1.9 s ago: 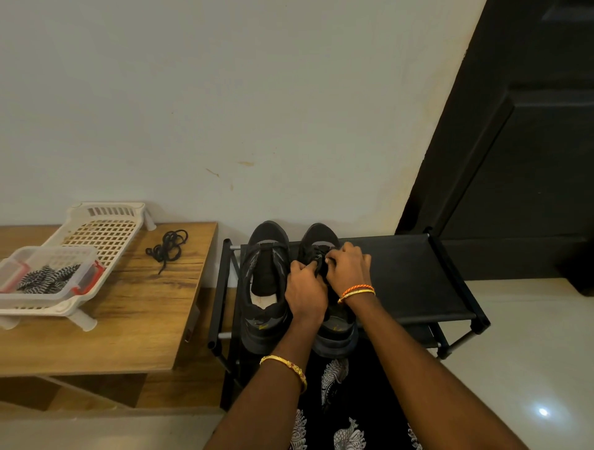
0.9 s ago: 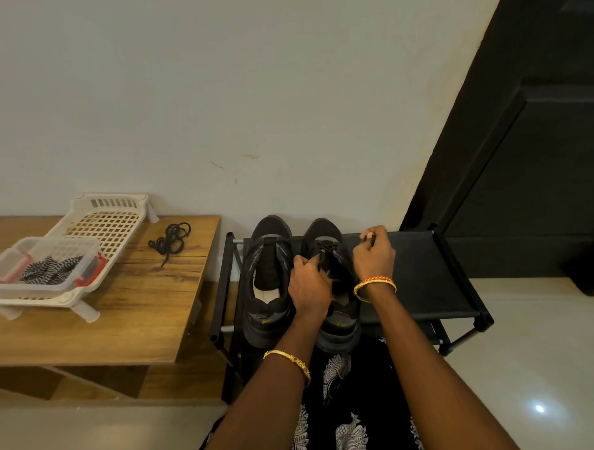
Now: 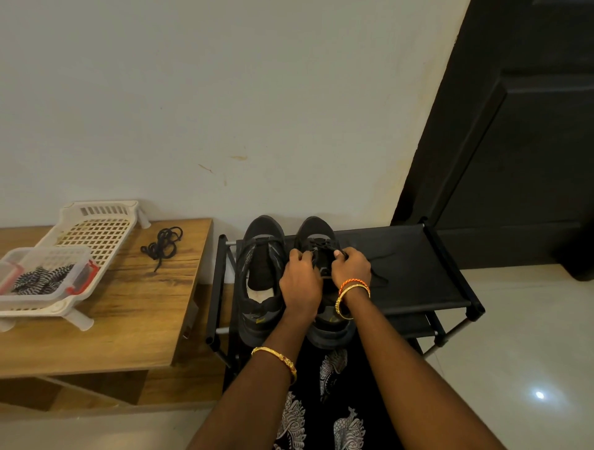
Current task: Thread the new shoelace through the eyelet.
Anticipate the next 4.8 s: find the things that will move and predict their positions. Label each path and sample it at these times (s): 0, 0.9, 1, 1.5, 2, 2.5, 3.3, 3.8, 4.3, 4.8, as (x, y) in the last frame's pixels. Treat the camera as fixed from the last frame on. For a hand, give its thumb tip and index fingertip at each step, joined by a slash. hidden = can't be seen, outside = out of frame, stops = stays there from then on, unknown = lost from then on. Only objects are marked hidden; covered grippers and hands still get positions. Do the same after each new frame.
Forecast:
black shoelace: (325, 254) (319, 248) (316, 247) (328, 250) (323, 230) (329, 249) (328, 239) (326, 241) (328, 245) (316, 238)
left hand: (312, 262)/(309, 252) (299, 240)/(301, 243) (293, 239)/(297, 240) (329, 251)/(324, 249) (316, 214)/(322, 213) (324, 249)/(321, 246) (322, 224)/(323, 227) (327, 230)/(328, 233) (319, 236)/(318, 239) (305, 229)/(305, 236)

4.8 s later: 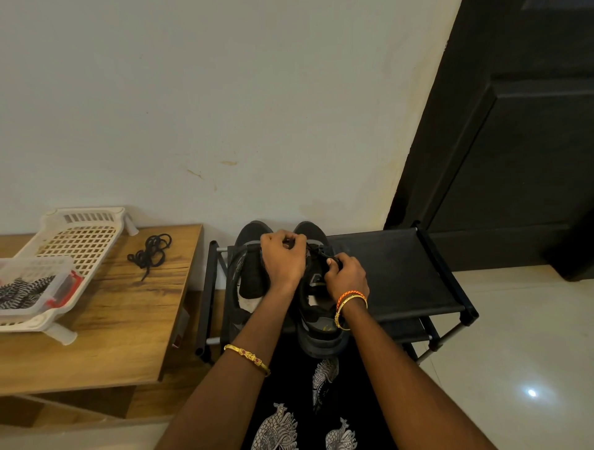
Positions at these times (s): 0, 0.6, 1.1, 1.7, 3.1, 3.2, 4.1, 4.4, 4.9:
black shoelace: (308, 245) (312, 251) (314, 255) (311, 251) (310, 257) (309, 256) (309, 256) (312, 256) (320, 241)
left hand: (297, 236)/(297, 243) (299, 246)/(281, 231) (307, 271)/(303, 258) (303, 273)/(300, 250) (303, 271)/(300, 251) (303, 272)/(300, 252) (304, 268)/(302, 254) (305, 272)/(302, 254) (305, 276)/(299, 251)
right hand: (332, 259)/(331, 263) (333, 259)/(332, 262) (330, 260)/(328, 257) (322, 245)/(321, 245) (317, 257)/(314, 255) (317, 258)/(316, 256) (317, 255)/(317, 252) (323, 255)/(320, 254) (323, 226)/(318, 229)

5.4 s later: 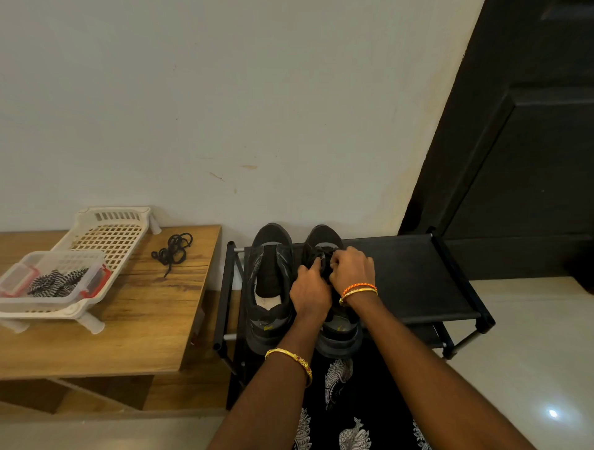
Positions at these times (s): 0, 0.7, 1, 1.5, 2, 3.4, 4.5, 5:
black shoelace: (327, 257) (335, 260) (344, 252) (327, 259) (339, 257) (337, 256) (331, 249) (334, 254)
left hand: (319, 272)/(316, 254) (320, 277)/(314, 252) (319, 277)/(315, 252) (321, 272)/(315, 252) (338, 257)/(332, 245) (330, 250)/(322, 248) (332, 252)/(323, 242) (333, 249)/(332, 252)
right hand: (335, 262)/(334, 262) (357, 262)/(355, 260) (372, 246)/(375, 241) (341, 262)/(346, 264) (344, 264)/(346, 269) (345, 264)/(345, 267) stops

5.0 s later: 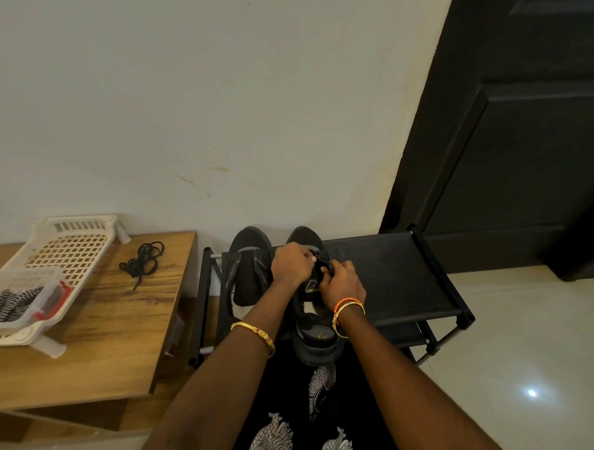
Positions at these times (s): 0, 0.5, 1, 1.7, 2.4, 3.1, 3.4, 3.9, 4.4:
black shoelace: (314, 257) (305, 242) (312, 254) (316, 257) (304, 249) (312, 260) (306, 261) (292, 264) (306, 262)
left hand: (312, 253)/(311, 255) (306, 229)/(303, 227) (308, 249)/(306, 251) (312, 256)/(310, 260) (288, 234)/(288, 238) (306, 257)/(308, 259) (297, 262)/(300, 265) (273, 262)/(277, 260) (308, 274)/(297, 263)

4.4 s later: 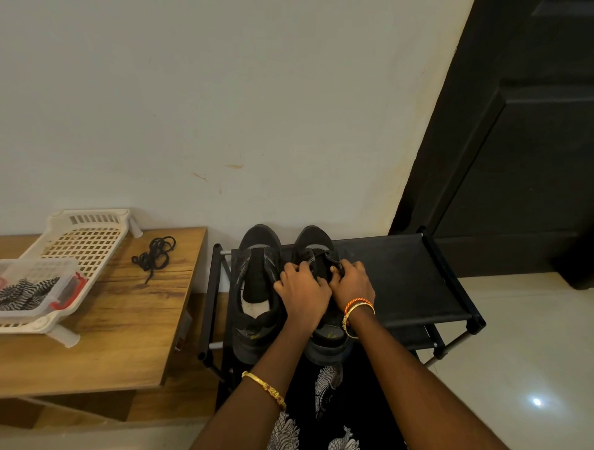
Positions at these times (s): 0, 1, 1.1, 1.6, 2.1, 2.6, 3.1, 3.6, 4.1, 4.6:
black shoelace: (316, 261) (313, 252) (315, 252) (313, 250) (311, 252) (341, 248) (312, 255) (329, 254) (314, 253) (332, 260)
left hand: (318, 273)/(307, 261) (310, 276)/(302, 255) (312, 277)/(303, 253) (310, 279)/(304, 255) (312, 271)/(309, 259) (311, 282)/(304, 255) (312, 270)/(308, 260) (311, 282)/(303, 255) (312, 270)/(309, 261) (310, 282)/(304, 256)
right hand: (335, 267)/(337, 268) (318, 251)/(320, 252) (325, 245)/(327, 247) (322, 243)/(320, 234) (315, 256)/(313, 250) (370, 245)/(366, 243) (316, 252)/(314, 251) (341, 252)/(339, 252) (320, 251)/(319, 253) (337, 262)/(334, 259)

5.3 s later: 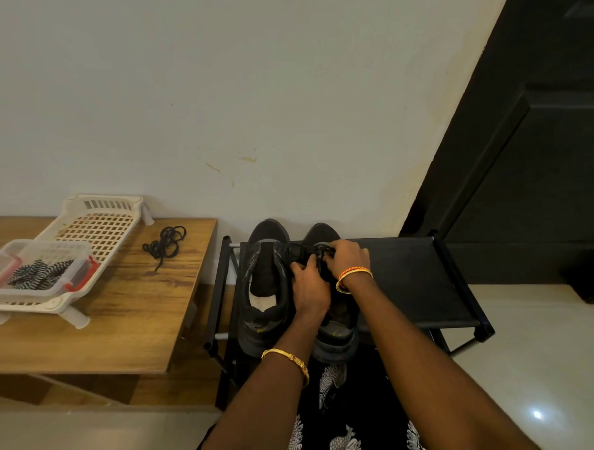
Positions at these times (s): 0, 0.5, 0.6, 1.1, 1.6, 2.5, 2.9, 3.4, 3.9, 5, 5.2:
black shoelace: (326, 251) (340, 253) (344, 252) (327, 251) (334, 254) (321, 248) (322, 250) (332, 252) (366, 259) (393, 281) (393, 281)
left hand: (319, 275)/(318, 259) (319, 279)/(312, 251) (321, 280)/(312, 252) (317, 275)/(314, 253) (319, 273)/(313, 252) (318, 278)/(318, 255) (320, 269)/(317, 255) (319, 273)/(313, 252) (323, 277)/(313, 251) (337, 253)/(335, 251) (336, 255)/(337, 261)
right hand: (328, 250)/(327, 246) (338, 259)/(338, 261) (343, 257)/(340, 261) (328, 249)/(328, 248) (335, 254)/(336, 258) (321, 249)/(325, 253) (329, 256)/(329, 253) (340, 256)/(339, 260) (362, 251)/(389, 241) (347, 259)/(347, 265) (346, 260)/(347, 265)

